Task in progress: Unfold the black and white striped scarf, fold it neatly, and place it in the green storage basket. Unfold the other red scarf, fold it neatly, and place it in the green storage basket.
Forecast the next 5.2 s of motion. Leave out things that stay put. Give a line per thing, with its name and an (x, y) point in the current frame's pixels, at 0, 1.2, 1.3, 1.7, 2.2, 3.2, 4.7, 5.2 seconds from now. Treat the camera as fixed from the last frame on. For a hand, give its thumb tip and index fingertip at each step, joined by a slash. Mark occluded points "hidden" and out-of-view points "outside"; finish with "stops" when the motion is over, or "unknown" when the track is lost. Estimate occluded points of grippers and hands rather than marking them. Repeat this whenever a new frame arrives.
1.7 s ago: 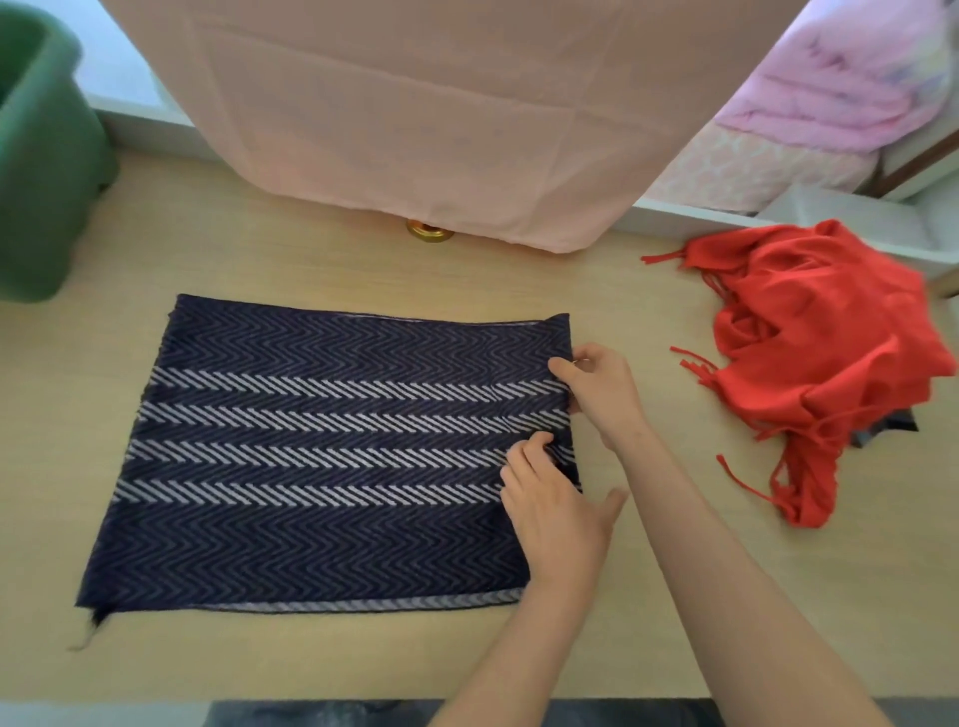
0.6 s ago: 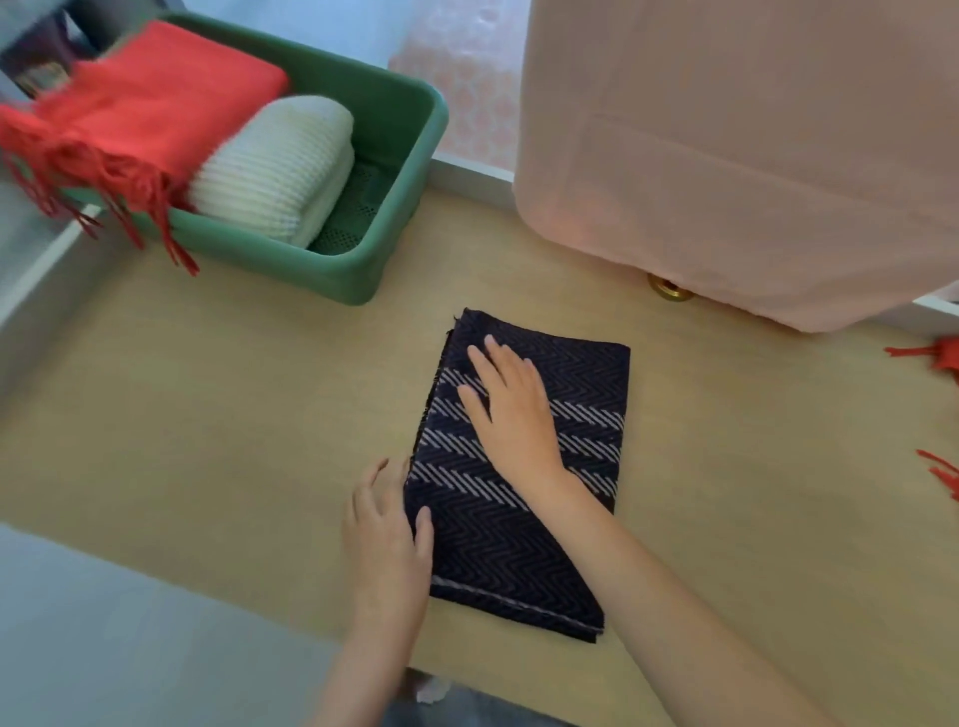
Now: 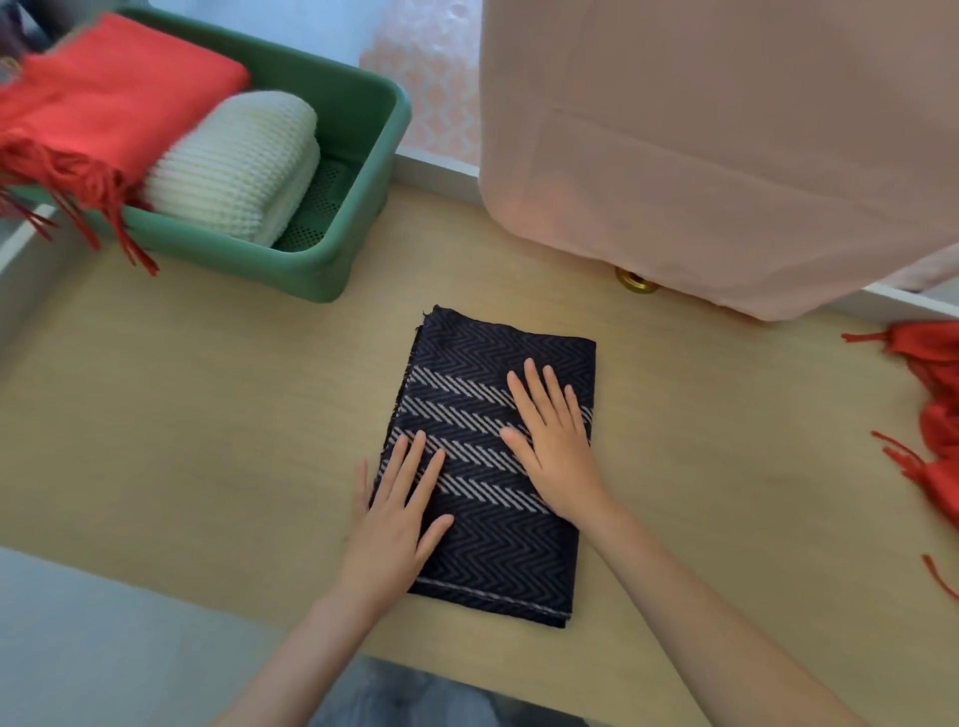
dark scarf with white herringbone stripes: (487, 468) (505, 392) (505, 393) (506, 405) (385, 271) (260, 159) (331, 204) (318, 132)
left hand: (449, 508)/(438, 452) (436, 321)/(400, 304) (449, 357)/(390, 335) (448, 397)/(436, 389) (302, 310)/(268, 292) (192, 165)/(120, 92) (305, 249)/(295, 228) (330, 151)/(330, 138)
right hand: (504, 426)/(514, 373) (627, 337)/(612, 346) (592, 355)/(598, 367) (571, 396)/(579, 392) (444, 176)/(451, 175) (263, 75)/(276, 62) (341, 223)/(317, 125) (399, 146)/(390, 106)

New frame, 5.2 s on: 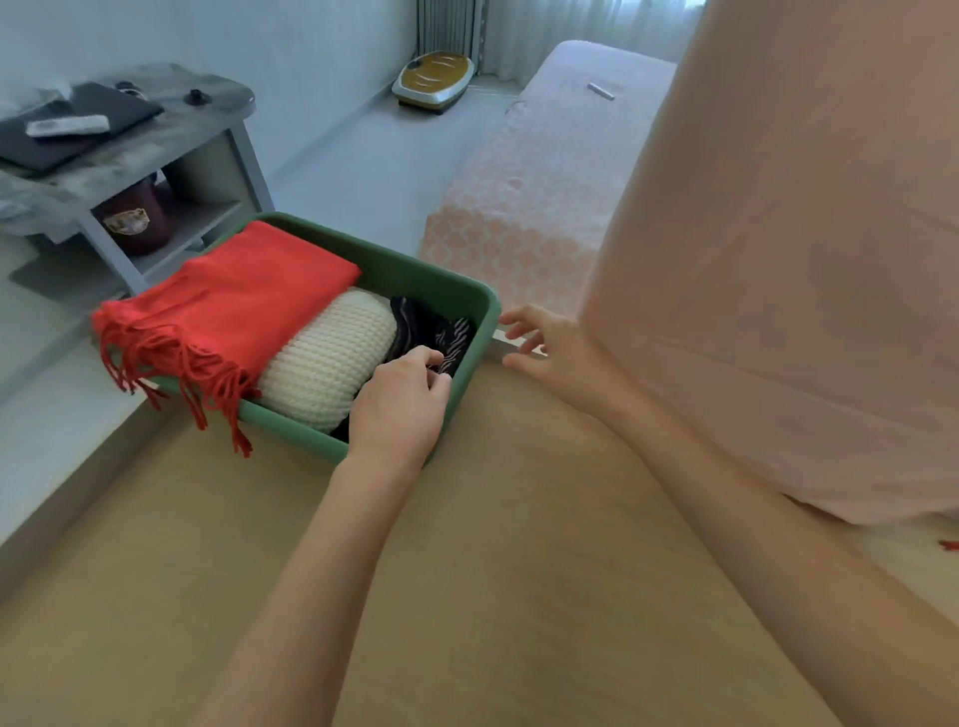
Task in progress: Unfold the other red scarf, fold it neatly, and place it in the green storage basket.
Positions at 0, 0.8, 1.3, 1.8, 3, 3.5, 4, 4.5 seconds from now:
dark scarf with white herringbone stripes: (424, 334) hidden hidden hidden (408, 372) stops
red fringed scarf: (949, 544) outside outside outside outside outside outside outside
left hand: (444, 368)/(441, 349) outside outside outside outside (471, 723)/(438, 659) outside outside
right hand: (502, 358)/(495, 322) outside outside outside outside outside (593, 632)/(620, 574) (458, 576)/(462, 566)

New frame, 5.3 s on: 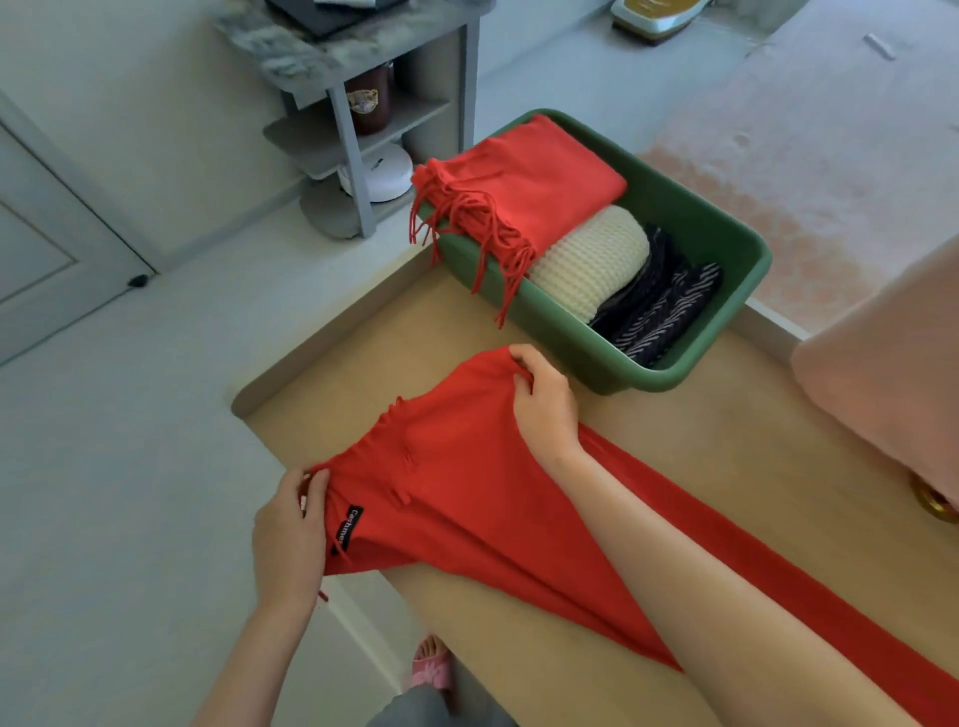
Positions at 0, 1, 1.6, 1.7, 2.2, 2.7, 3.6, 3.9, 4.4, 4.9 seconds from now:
red fringed scarf: (674, 532) (699, 567) (707, 585) (706, 581) (706, 580) (689, 674) (734, 683) (746, 677) outside outside
left hand: (321, 465)/(330, 464) (412, 500)/(408, 479) (338, 493)/(350, 487) (348, 491)/(357, 486) (480, 529)/(479, 530) (450, 590)/(435, 605) (646, 522)/(637, 466) (754, 726)/(755, 660) outside/(742, 662) outside
right hand: (524, 380)/(502, 353) (596, 574)/(602, 567) (612, 498)/(610, 504) (603, 509)/(604, 503) (602, 567)/(596, 561) (547, 693)/(540, 683) outside/(827, 723) outside outside outside

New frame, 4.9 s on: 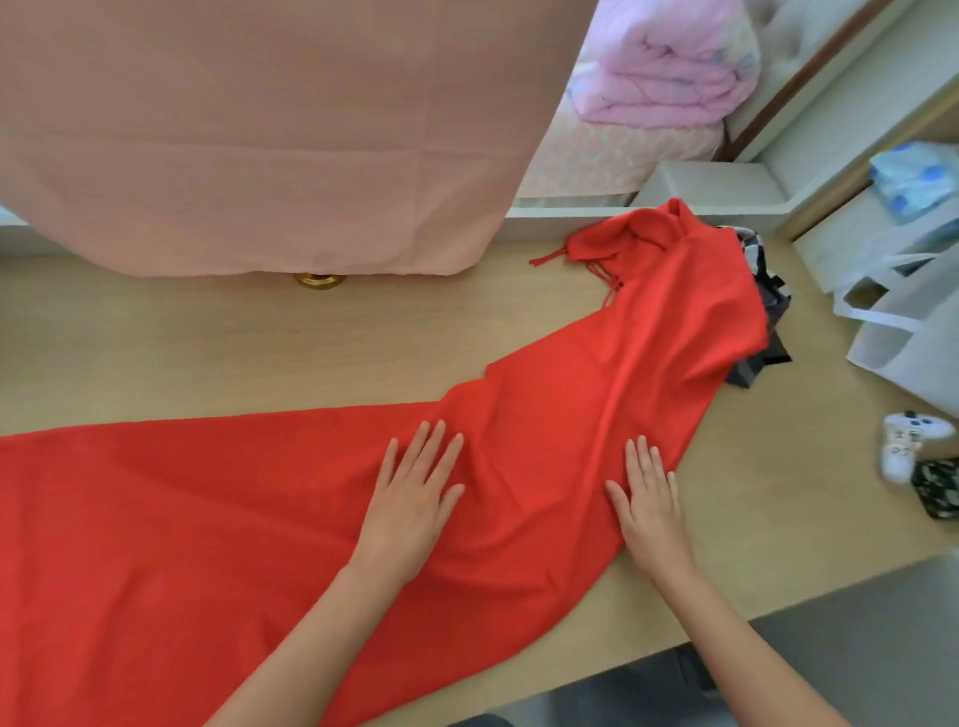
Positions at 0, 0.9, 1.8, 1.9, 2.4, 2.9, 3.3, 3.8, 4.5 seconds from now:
red fringed scarf: (390, 547) (461, 516) (443, 505) (439, 501) (444, 504) (442, 534) (443, 536) (433, 534) (449, 506)
left hand: (455, 483)/(449, 442) (584, 615)/(578, 587) (519, 624)/(520, 580) (500, 624)/(503, 586) (528, 594)/(524, 597) (515, 602)/(517, 575) (525, 551)/(488, 516) (497, 514)/(470, 462) (510, 584)/(476, 527)
right hand: (608, 478)/(634, 441) (729, 476)/(743, 478) (641, 535)/(642, 501) (619, 554)/(621, 517) (660, 525)/(658, 524) (678, 559)/(668, 560) (657, 558)/(663, 494) (592, 489)/(606, 425) (651, 607)/(680, 552)

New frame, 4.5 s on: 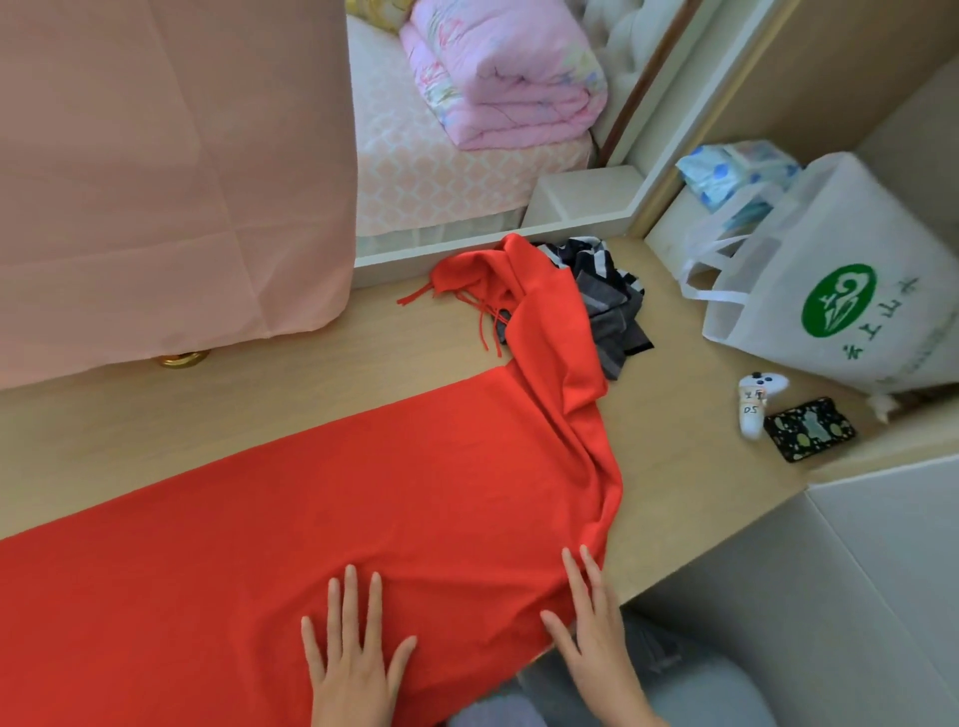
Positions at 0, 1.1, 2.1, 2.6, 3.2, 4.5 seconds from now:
red fringed scarf: (337, 555) (398, 536) (367, 547) (438, 551) (479, 557) (529, 522)
left hand: (404, 617)/(372, 568) (542, 452)/(541, 442) (454, 497)/(463, 494) (516, 479)/(518, 463) (518, 478)/(477, 448) (528, 419)/(528, 420)
right hand: (540, 605)/(563, 546) (552, 546)/(561, 540) (556, 382)/(559, 382) (634, 443)/(638, 433) (665, 433)/(671, 437) (711, 365)/(708, 365)

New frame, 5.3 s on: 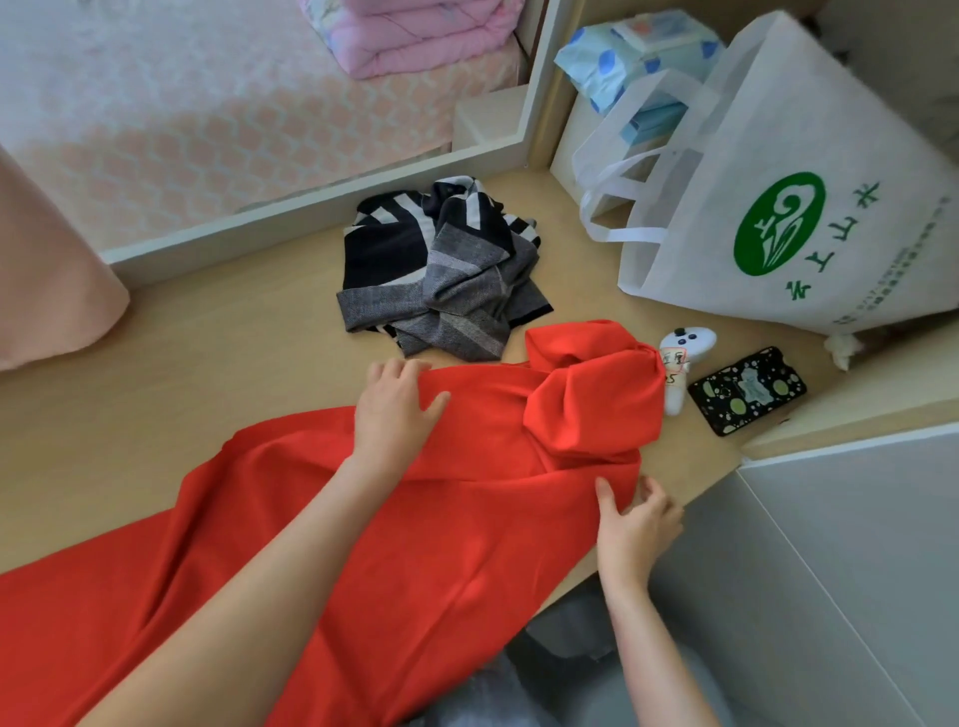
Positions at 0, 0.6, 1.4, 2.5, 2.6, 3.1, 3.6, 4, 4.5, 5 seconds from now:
red fringed scarf: (397, 547) (408, 534) (282, 589) (371, 543) (376, 539) (329, 572) (242, 605) (241, 611) (215, 617) (180, 642)
left hand: (445, 388)/(424, 363) (488, 367)/(481, 339) (231, 559)/(187, 523) (351, 535)/(328, 493) (351, 534)/(328, 492) (335, 483)/(354, 464) (324, 518)/(340, 534) (353, 557)/(365, 559) (374, 547)/(356, 507) (280, 542)/(299, 511)
right hand: (598, 482)/(642, 484) (669, 530)/(705, 517) (391, 513)/(428, 443) (619, 440)/(659, 441) (628, 439)/(665, 444) (450, 495)/(455, 489) (453, 512)/(436, 487) (443, 454)/(441, 449) (337, 652)/(314, 620) (400, 449)/(367, 390)

